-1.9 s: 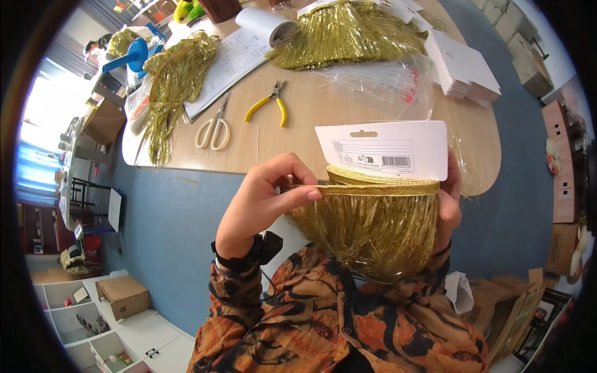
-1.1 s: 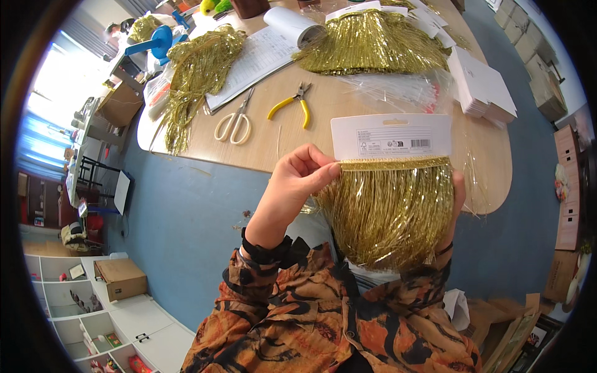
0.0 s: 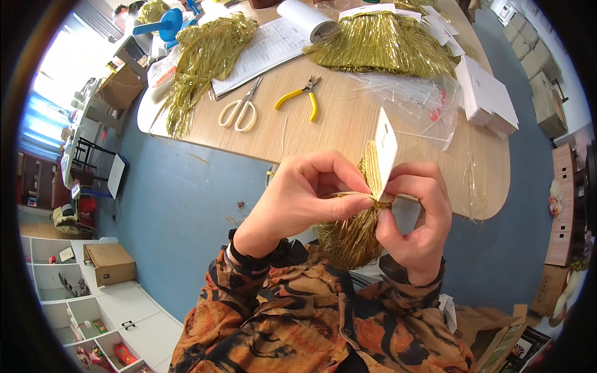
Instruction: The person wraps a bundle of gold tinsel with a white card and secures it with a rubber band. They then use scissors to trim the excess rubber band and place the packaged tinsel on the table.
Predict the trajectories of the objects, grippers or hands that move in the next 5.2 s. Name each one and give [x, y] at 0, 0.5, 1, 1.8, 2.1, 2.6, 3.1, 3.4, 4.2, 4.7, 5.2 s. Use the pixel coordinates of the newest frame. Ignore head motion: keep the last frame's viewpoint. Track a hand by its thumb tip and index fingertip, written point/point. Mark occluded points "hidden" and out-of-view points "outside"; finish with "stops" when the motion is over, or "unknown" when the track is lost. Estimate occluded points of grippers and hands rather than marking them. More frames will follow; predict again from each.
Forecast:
gold tinsel garland: [354, 227] [378, 227] [391, 224] [346, 194] [349, 197] [346, 202] [342, 226] [346, 228] [360, 221] [393, 222] [398, 219]
white header card: [385, 151] [398, 157] [407, 152] [371, 122] [375, 124] [377, 124] [377, 136] [378, 141] [399, 145] [415, 152] [413, 151]
left hand: [367, 203]/[362, 189] [340, 185]/[337, 176] [336, 167]/[331, 169] [330, 145]/[326, 151] [334, 150]/[331, 153] [340, 152]/[333, 153] [353, 186]/[345, 178] [356, 190]/[348, 182] [372, 193]/[366, 178] [346, 173]/[338, 173] [348, 164]/[340, 165]
right hand: [383, 207]/[390, 187] [440, 205]/[436, 176] [469, 200]/[441, 171] [401, 158]/[401, 146] [402, 156]/[400, 144] [383, 167]/[382, 150] [377, 187]/[381, 167] [376, 188]/[382, 173] [398, 203]/[413, 179] [448, 207]/[451, 178] [459, 191]/[449, 153]

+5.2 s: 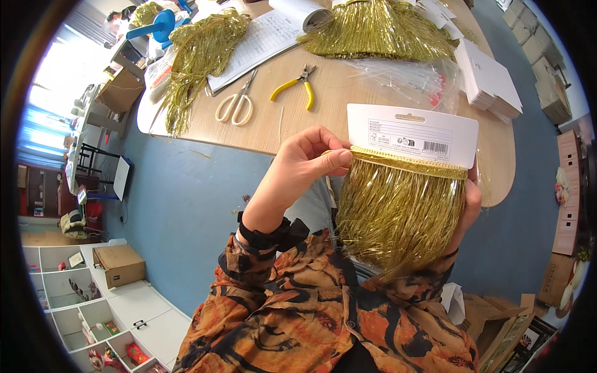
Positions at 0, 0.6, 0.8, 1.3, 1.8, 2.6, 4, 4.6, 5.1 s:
gold tinsel garland: [399, 207] [376, 182] [355, 189] [353, 201] [357, 216] [411, 211] [378, 215] [388, 193] [361, 174]
white header card: [412, 136] [375, 113] [389, 121] [380, 127] [391, 136] [418, 131] [421, 148] [400, 121] [376, 117]
left hand: [345, 152]/[338, 153] [337, 137]/[331, 141] [344, 148]/[339, 145] [344, 157]/[341, 156] [354, 173]/[351, 172] [342, 151]/[342, 157] [340, 163]/[337, 161] [339, 137]/[336, 142] [327, 122]/[323, 127]
right hand: [462, 177]/[450, 138] [414, 150]/[418, 137] [370, 158]/[372, 142] [371, 165]/[373, 151] [396, 186]/[402, 168] [441, 168]/[448, 155] [432, 203]/[441, 183] [442, 160]/[437, 146] [414, 153]/[420, 139]

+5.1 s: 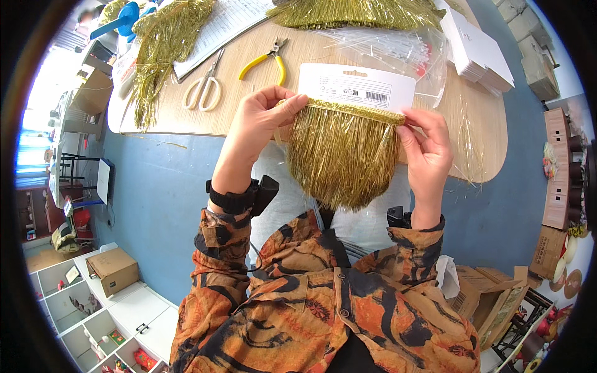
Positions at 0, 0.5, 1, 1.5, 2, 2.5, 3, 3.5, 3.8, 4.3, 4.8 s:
gold tinsel garland: [343, 152] [339, 154] [332, 155] [339, 148] [337, 126] [350, 136] [350, 142] [354, 142] [355, 139] [349, 145] [348, 145]
white header card: [357, 89] [358, 93] [354, 91] [353, 96] [355, 91] [352, 96] [348, 96] stops
left hand: [302, 97]/[298, 103] [306, 97]/[302, 103] [259, 83]/[252, 83] [322, 118]/[308, 110] [381, 175]/[380, 152] [344, 144]/[331, 130] [325, 120]/[311, 112] [325, 118]/[310, 111] [327, 113]/[312, 107] [321, 114]/[309, 114] [316, 114]/[304, 116]
right hand: [401, 127]/[407, 112] [390, 129]/[399, 113] [362, 125]/[362, 116] [364, 136]/[359, 118] [360, 125]/[379, 104] [364, 132]/[368, 120] [368, 131]/[384, 120] [374, 133]/[394, 120] [375, 132]/[395, 118] [379, 129]/[395, 115] [378, 129]/[382, 110]

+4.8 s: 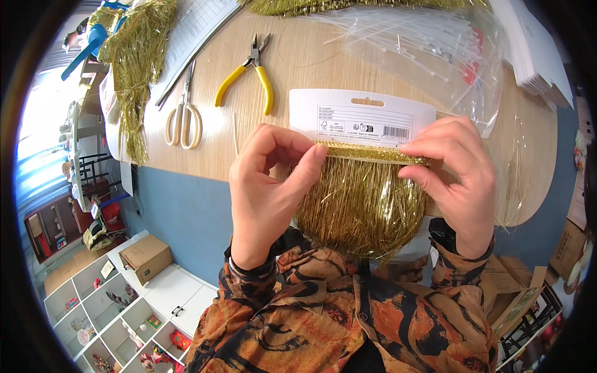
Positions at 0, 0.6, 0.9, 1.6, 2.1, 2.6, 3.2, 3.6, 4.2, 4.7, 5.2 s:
gold tinsel garland: [362, 199] [361, 199] [359, 200] [335, 199] [340, 206] [331, 235] [343, 275] [358, 269] [384, 241] [391, 241] [382, 238]
white header card: [362, 117] [361, 120] [362, 120] [364, 115] [365, 113] [372, 166] [395, 277] [406, 267] [447, 256] [457, 249] [444, 260]
left hand: [319, 150]/[305, 152] [312, 155]/[297, 154] [316, 149]/[301, 152] [298, 145]/[275, 141] [313, 151]/[289, 141] [320, 199]/[287, 168] [360, 286]/[355, 255] [371, 275]/[371, 255] [416, 158]/[410, 143] [405, 105]/[396, 93] [388, 111]/[377, 95]
right hand: [405, 170]/[412, 148] [410, 167]/[413, 152] [408, 168]/[413, 146] [363, 175]/[353, 155] [359, 172]/[353, 159] [353, 218]/[350, 220] [366, 297]/[375, 251] [374, 284]/[386, 250] [412, 267]/[424, 243] [426, 257]/[436, 233] [430, 250]/[436, 224]

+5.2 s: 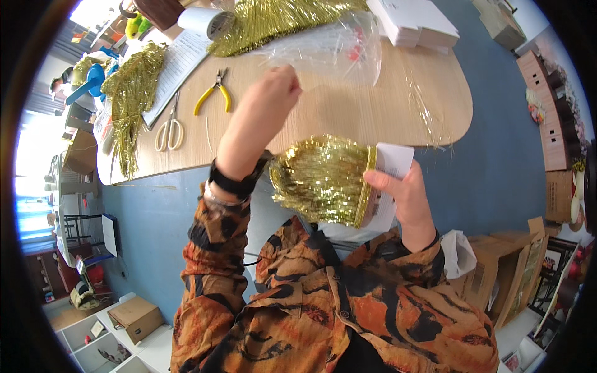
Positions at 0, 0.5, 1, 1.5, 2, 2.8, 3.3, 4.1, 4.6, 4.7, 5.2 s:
gold tinsel garland: [323, 180] [321, 162] [307, 128] [306, 121] [305, 116] [293, 119] [300, 137] [302, 132] [313, 144] [337, 164] [301, 182]
white header card: [387, 185] [375, 178] [369, 155] [369, 152] [371, 154] [368, 156] [367, 156] [365, 156] [391, 184] [412, 208] [347, 211]
white zip tie: hidden [275, 186] [230, 213] [282, 138] [295, 144] [313, 145] [310, 131] [312, 133] [316, 166] [316, 172] [319, 197]
left hand: [300, 92]/[292, 86] [312, 179]/[310, 168] [280, 167]/[266, 159] [319, 135]/[315, 123] [330, 133]/[326, 124] [335, 137]/[334, 127] [294, 163]/[277, 134] [291, 144]/[285, 134] [349, 180]/[344, 168] [363, 213]/[361, 203] [321, 201]/[315, 193]
right hand: [366, 176]/[365, 158] [354, 160]/[355, 149] [366, 106]/[351, 103] [353, 111]/[353, 106] [354, 113]/[359, 108] [344, 119]/[354, 109] [348, 118]/[355, 107] [345, 120]/[353, 108] [361, 159]/[374, 136] [377, 191]/[394, 162] [323, 185]/[335, 169]

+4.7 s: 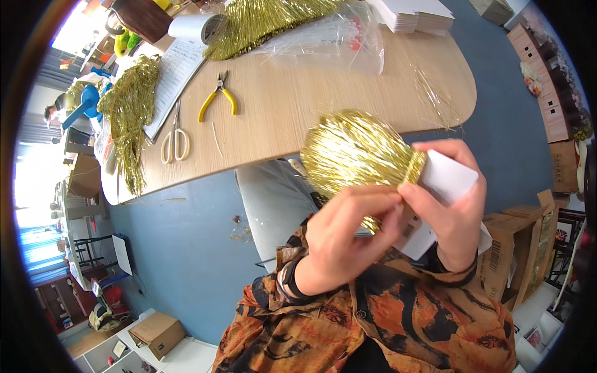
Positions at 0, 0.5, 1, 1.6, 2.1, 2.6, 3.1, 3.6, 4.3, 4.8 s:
gold tinsel garland: [359, 157] [319, 180] [312, 210] [317, 204] stops
white header card: [438, 194] [369, 204] [335, 214] [300, 217] [301, 218] [307, 213] [308, 211] stops
white zip tie: [335, 168] [339, 193] [311, 198] [341, 186] [320, 183] [311, 190] stops
left hand: [390, 204]/[388, 194] [342, 196]/[334, 190] [315, 200]/[310, 197] [283, 201]/[285, 198] [286, 199]/[288, 199] [292, 195]/[292, 195] stops
right hand: [403, 181]/[415, 150] [343, 180]/[353, 162] [323, 183]/[326, 175] [328, 190]/[329, 186] [316, 191]/[317, 179] [322, 194]/[316, 184] [328, 191]/[319, 189] [329, 190]/[320, 187] stops

